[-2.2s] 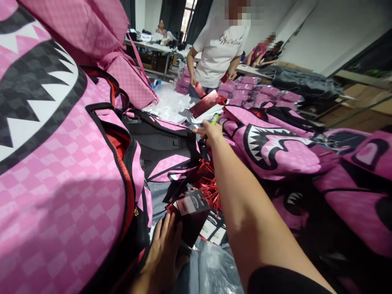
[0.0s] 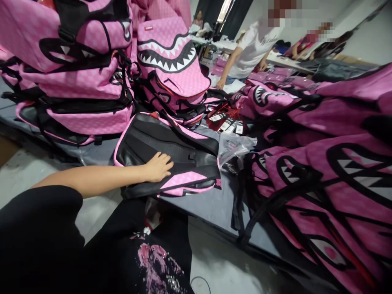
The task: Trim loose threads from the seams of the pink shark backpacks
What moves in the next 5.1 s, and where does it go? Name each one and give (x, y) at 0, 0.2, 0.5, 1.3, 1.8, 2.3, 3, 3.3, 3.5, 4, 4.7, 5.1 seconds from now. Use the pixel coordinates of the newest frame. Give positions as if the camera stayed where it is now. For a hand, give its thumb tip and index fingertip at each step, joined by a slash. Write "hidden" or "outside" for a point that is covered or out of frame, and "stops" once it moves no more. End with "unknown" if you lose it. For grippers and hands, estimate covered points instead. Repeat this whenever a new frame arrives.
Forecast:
green thread trimmer pen: hidden hidden (179, 184) (211, 191) (205, 224) (191, 203) (228, 192) (221, 179) (224, 182) (218, 158) (236, 188) (190, 178)
pink shark backpack with black back panel: (167, 157) (163, 171) (160, 189) (167, 193) (165, 189) (165, 186) (155, 184) (155, 183) (153, 182) (154, 175) (159, 181) (158, 181)
left hand: (170, 172)/(171, 164) (160, 191)/(166, 180) (148, 210)/(158, 200) (171, 152)/(157, 146) (186, 186)/(183, 185) (184, 173)/(186, 172) (166, 166)/(195, 147) (169, 166)/(193, 148) (170, 165)/(193, 148) (171, 169)/(193, 151) (174, 166)/(194, 149) (171, 162)/(189, 144)

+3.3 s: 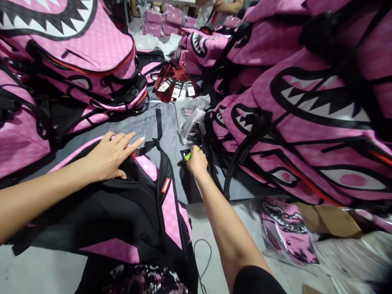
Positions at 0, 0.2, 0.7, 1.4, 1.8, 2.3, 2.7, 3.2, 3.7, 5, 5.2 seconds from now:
green thread trimmer pen: (189, 155) (192, 156) (180, 134) (197, 171) (144, 186) (139, 183) (133, 184) (137, 183) stops
pink shark backpack with black back panel: (110, 208) (108, 209) (105, 200) (117, 201) (115, 203) (112, 205) (111, 204) (111, 206) (110, 203) stops
left hand: (125, 173)/(142, 140) (126, 172)/(142, 141) (129, 175)/(143, 144) (131, 170)/(143, 141) (125, 168)/(135, 138) (124, 167)/(136, 139) (123, 161)/(136, 139) (123, 164)/(136, 140) (124, 159)/(136, 141) (127, 162)/(137, 141) (127, 162)/(137, 141)
right hand: (186, 159)/(191, 151) (191, 157)/(193, 150) (175, 132)/(178, 128) (174, 159)/(176, 151) (132, 183)/(130, 176) (130, 187)/(125, 180) (127, 184)/(121, 182) (127, 184)/(125, 180) (126, 181)/(125, 181) (128, 184)/(122, 179) (129, 185)/(123, 179)

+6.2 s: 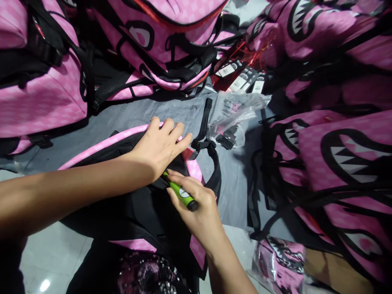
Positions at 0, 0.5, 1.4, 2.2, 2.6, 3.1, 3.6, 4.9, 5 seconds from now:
green thread trimmer pen: (181, 193) (183, 194) (178, 196) (164, 184) (164, 183) (164, 181) (160, 180) stops
pink shark backpack with black back panel: (142, 199) (142, 200) (147, 214) (138, 205) (135, 205) (134, 199) (132, 201) (131, 211) (134, 211)
left hand: (170, 155)/(189, 135) (163, 162)/(191, 134) (133, 149)/(168, 117) (139, 143)/(170, 118) (139, 142)/(171, 117) (143, 148)/(170, 118) (140, 139)/(168, 118) stops
right hand: (173, 192)/(168, 182) (172, 190)/(169, 181) (171, 193)/(165, 183) (152, 180)/(147, 169) (150, 177)/(149, 167) (153, 173)/(153, 168) (153, 175)/(151, 167) (149, 177)/(144, 167) (148, 176)/(142, 166)

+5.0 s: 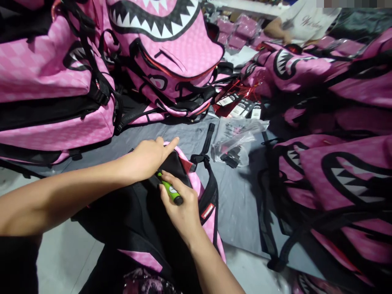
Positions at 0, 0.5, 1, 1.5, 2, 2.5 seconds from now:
green thread trimmer pen: (170, 190) (237, 168) (236, 165) (243, 256) (228, 203) (170, 187)
pink shark backpack with black back panel: (147, 216) (151, 209) (150, 210) (164, 231) (158, 229) (153, 223)
small black and pink label card: hidden hidden (227, 155) (207, 219) (192, 184) hidden
left hand: (152, 155)/(174, 139) (152, 157)/(173, 139) (152, 157)/(173, 138) (206, 195)/(204, 178) (153, 185)/(159, 166) (140, 172)/(134, 150)
right hand: (160, 185)/(156, 176) (238, 167)/(234, 158) (229, 158)/(224, 157) (233, 228)/(215, 217) (212, 193)/(204, 193) (180, 187)/(169, 186)

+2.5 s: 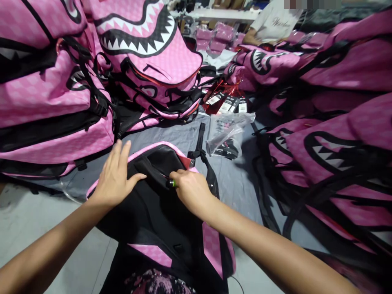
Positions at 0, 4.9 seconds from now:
green thread trimmer pen: (173, 184) (165, 212)
pink shark backpack with black back panel: (160, 216) (161, 80)
right hand: (181, 182)/(171, 182) (146, 207)/(145, 201)

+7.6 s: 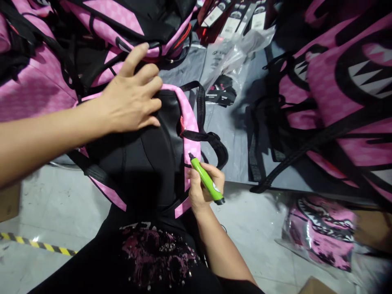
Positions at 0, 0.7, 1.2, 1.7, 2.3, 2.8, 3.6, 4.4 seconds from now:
green thread trimmer pen: (206, 179) (211, 173) (204, 171) (207, 170) (201, 200) (180, 197) (202, 154) (189, 151)
pink shark backpack with black back panel: (141, 147) (129, 143) (129, 143) (134, 164) (162, 215) (175, 193) (175, 182) (166, 173)
left hand: (166, 124)/(158, 102) (166, 162)/(168, 164) (166, 159)/(168, 162) (163, 158)/(159, 149) (162, 183)/(146, 169) (164, 135)/(190, 84) (177, 135)/(195, 102) (177, 125)/(191, 105)
right hand: (191, 170)/(200, 165) (193, 162)/(191, 165) (187, 161)/(187, 164) (189, 161)/(187, 163) (171, 181)/(145, 184) (175, 181)/(158, 178) (187, 154)/(183, 146) (176, 149)/(174, 144)

